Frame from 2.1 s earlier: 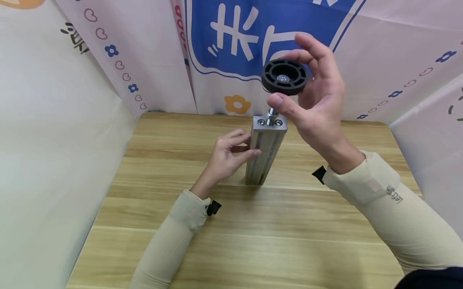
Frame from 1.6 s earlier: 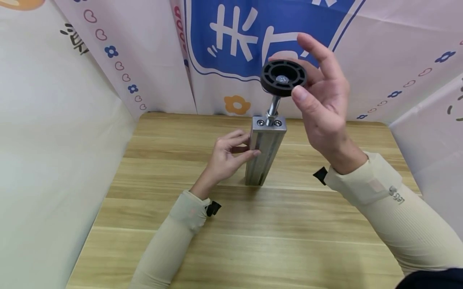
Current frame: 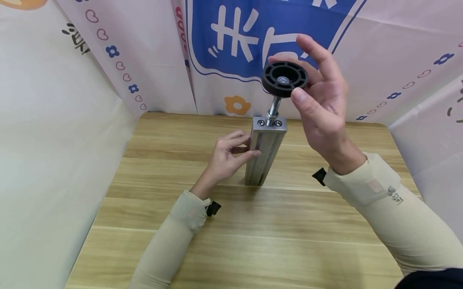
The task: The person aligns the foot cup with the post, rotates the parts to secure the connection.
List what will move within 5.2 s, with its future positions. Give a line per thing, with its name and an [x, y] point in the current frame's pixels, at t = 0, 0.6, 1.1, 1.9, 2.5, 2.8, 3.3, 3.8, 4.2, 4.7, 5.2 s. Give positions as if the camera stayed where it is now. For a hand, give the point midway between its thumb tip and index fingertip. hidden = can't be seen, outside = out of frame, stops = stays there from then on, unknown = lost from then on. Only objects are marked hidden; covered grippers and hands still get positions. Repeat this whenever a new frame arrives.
right hand: [286, 65] [283, 66] [277, 69] [287, 61] [289, 63] [288, 64] [288, 65] [285, 67] [282, 71] [274, 74] [276, 75]

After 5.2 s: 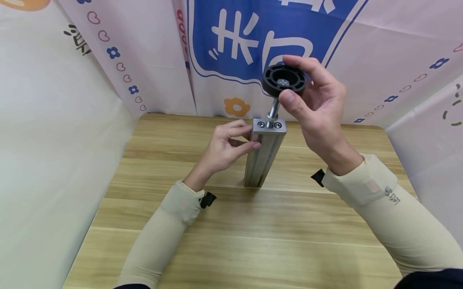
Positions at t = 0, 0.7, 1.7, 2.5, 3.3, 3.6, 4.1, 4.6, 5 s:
right hand: [276, 78] [282, 70] [276, 74] [284, 68] [281, 72] [279, 72] [279, 68] [287, 67] [286, 68]

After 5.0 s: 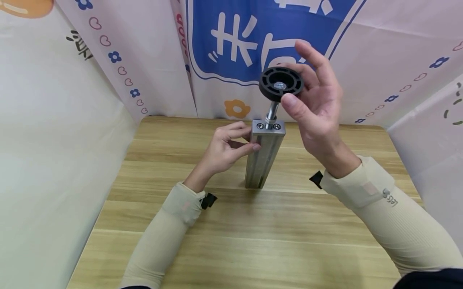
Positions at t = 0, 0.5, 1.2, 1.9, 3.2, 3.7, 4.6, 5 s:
right hand: [283, 70] [274, 73] [284, 69] [283, 68] [284, 68] [284, 69] [280, 74] [275, 76]

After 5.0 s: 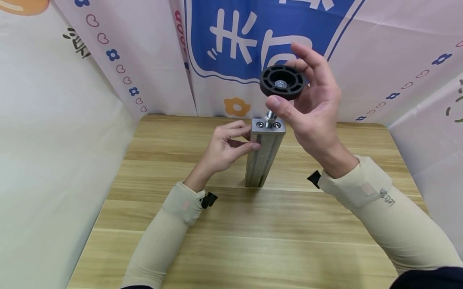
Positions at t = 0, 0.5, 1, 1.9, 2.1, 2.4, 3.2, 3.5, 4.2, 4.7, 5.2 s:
right hand: [275, 73] [283, 66] [283, 64] [276, 72] [273, 73] [275, 72] [284, 66] [283, 68] [276, 73] [283, 65] [284, 66]

